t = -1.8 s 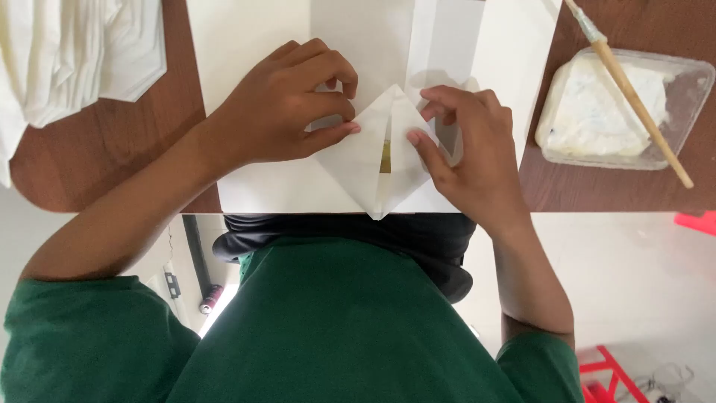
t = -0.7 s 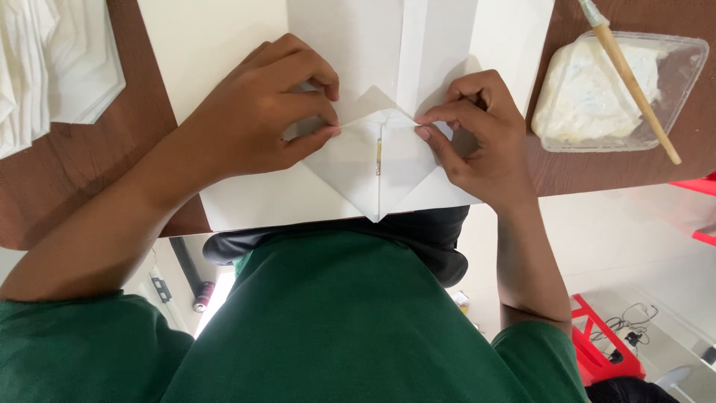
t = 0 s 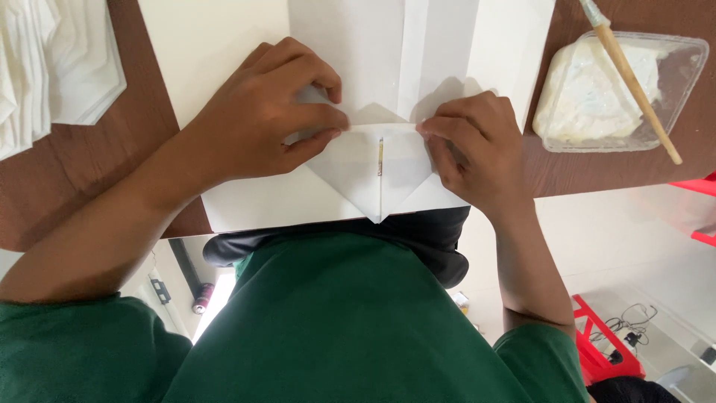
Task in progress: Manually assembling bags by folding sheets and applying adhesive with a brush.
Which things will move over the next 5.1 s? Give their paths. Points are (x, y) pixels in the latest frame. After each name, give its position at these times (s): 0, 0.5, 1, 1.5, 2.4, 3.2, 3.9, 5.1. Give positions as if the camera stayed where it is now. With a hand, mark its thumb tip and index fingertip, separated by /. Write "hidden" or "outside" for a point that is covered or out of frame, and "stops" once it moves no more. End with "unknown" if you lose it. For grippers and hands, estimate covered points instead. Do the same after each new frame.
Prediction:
left hand: (343, 126)/(340, 125) (340, 123)/(346, 130) (335, 125)/(340, 133) (369, 144)/(341, 137) (346, 146)/(352, 136) (345, 144)/(349, 140) (364, 143)/(343, 136) (376, 147)/(337, 133)
right hand: (437, 122)/(426, 130) (399, 136)/(386, 156) (379, 178)/(390, 167) (391, 150)/(414, 132) (379, 152)/(380, 161) (405, 136)/(400, 156) (405, 123)/(413, 117) (397, 190)/(381, 187)

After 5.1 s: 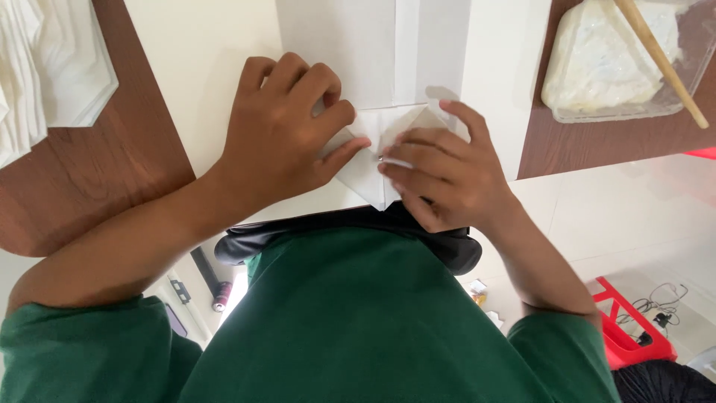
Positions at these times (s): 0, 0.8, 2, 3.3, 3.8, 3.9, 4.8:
white paper bag: (375, 87) (375, 85) (379, 104) (389, 115) stops
wooden-handled glue brush: (656, 52) (656, 52) (656, 52) outside outside outside outside
clear plastic tub of white glue: (626, 58) (626, 58) (626, 58) (626, 58) (626, 58) (629, 65) (607, 76)
left hand: (374, 131)/(334, 119) (349, 106)/(330, 118) (356, 177)/(375, 148) (447, 179)/(445, 171) (555, 147)/outside (574, 137)/outside (541, 117)/(613, 62)
right hand: (399, 175)/(382, 172) (409, 174)/(377, 157) (410, 205)/(394, 210) outside (693, 209)/outside (700, 230)/outside (638, 216)/(637, 200)

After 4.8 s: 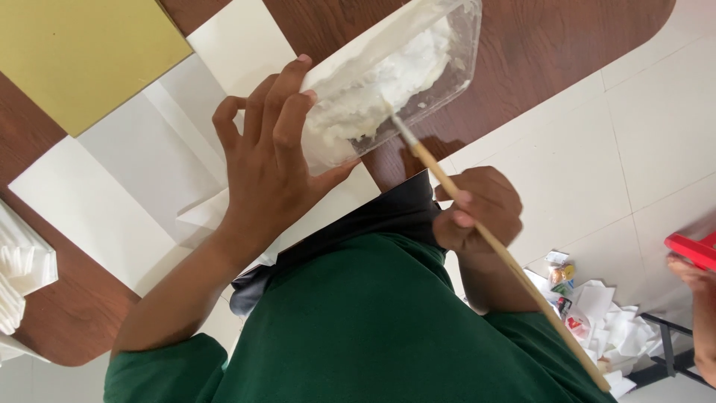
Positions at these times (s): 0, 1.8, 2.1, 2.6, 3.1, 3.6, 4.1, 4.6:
wooden-handled glue brush: (492, 241) (484, 220) (446, 289) (441, 320) (431, 295) (433, 294) (445, 299) (428, 246)
left hand: (359, 139)/(313, 105) (179, 221)/(167, 192) (221, 264)/(216, 224) (211, 265)/(210, 227) (204, 260)/(200, 226) (206, 257)/(200, 221) (210, 254)/(201, 216) (213, 250)/(204, 213)
right hand: (459, 211)/(458, 192) (429, 265)/(429, 245) (339, 320)/(331, 299) (296, 339)/(312, 314) (292, 331)/(313, 305) (295, 322)/(315, 301) (314, 325)/(346, 300) (320, 291)/(330, 271)

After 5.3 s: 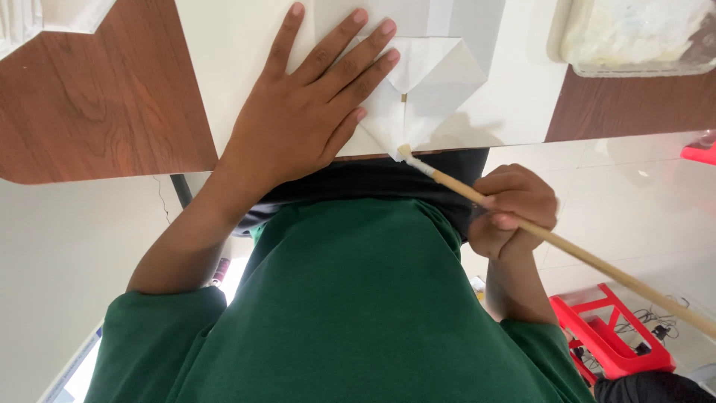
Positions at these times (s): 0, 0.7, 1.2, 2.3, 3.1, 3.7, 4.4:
wooden-handled glue brush: (562, 243) (553, 249) (558, 261) (543, 239) (567, 264) (549, 267) (582, 209)
left hand: (368, 103)/(399, 48) (366, 100)/(398, 48) (365, 99)/(397, 47) (365, 95)/(400, 47) (366, 94)/(401, 45) (366, 97)/(401, 47) (494, 157)/(517, 166)
right hand: (503, 214)/(490, 204) (472, 193)/(457, 181) (498, 212)/(488, 195) (482, 207)/(465, 192) (501, 229)/(484, 214) (472, 206)/(461, 194) (542, 202)/(538, 174)

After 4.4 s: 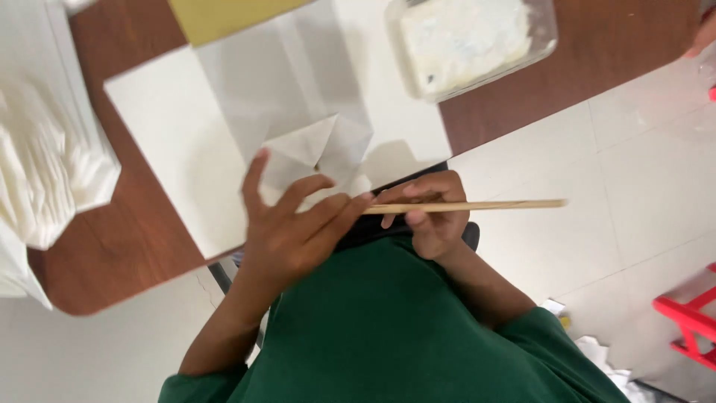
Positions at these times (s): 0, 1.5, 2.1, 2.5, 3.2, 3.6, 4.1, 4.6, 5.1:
white paper bag: (293, 103) (293, 103) (293, 103) (319, 127) stops
wooden-handled glue brush: (442, 207) (506, 14) (443, 54) stops
left hand: (356, 193)/(369, 195) (357, 43)/(347, 60) (288, 164)/(291, 150) (291, 169)/(299, 152) (313, 188)/(298, 171) (297, 178)/(296, 191) (306, 186)/(300, 186) (300, 181)/(297, 189) (301, 184)/(292, 184)
right hand: (414, 212)/(410, 192) (601, 14)/(596, 25) (460, 197)/(453, 198) (345, 197)/(347, 201) (334, 168)/(337, 166) (352, 185)/(354, 167) (360, 171)/(359, 178) (358, 171)/(351, 175) (347, 161)/(349, 155)

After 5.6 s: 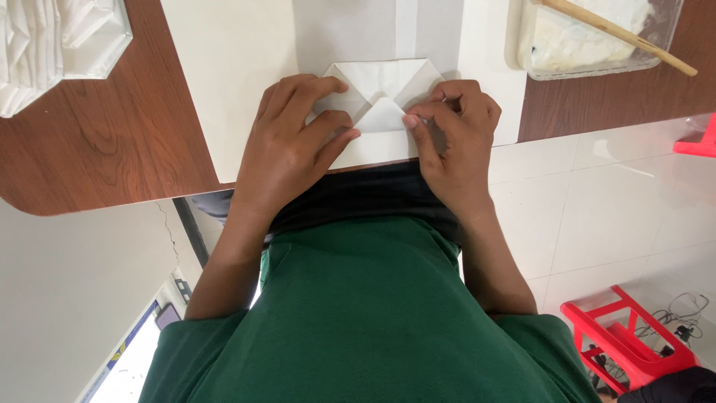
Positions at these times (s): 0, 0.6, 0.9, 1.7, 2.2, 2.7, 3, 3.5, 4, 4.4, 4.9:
left hand: (358, 125)/(342, 122) (356, 119)/(344, 120) (354, 115)/(340, 119) (336, 109)/(368, 95) (339, 114)/(359, 96) (332, 116)/(373, 96) (334, 121)/(382, 88) (354, 114)/(376, 87) (354, 118)/(351, 59) (359, 122)/(366, 109) (361, 118)/(362, 116)
right hand: (409, 112)/(409, 117) (410, 107)/(409, 111) (407, 104)/(411, 110) (395, 95)/(419, 107) (383, 107)/(420, 98) (375, 85)/(423, 90) (410, 118)/(430, 105) (401, 113)/(433, 91) (377, 99)/(420, 53) (421, 113)/(420, 112) (458, 139)/(451, 136)

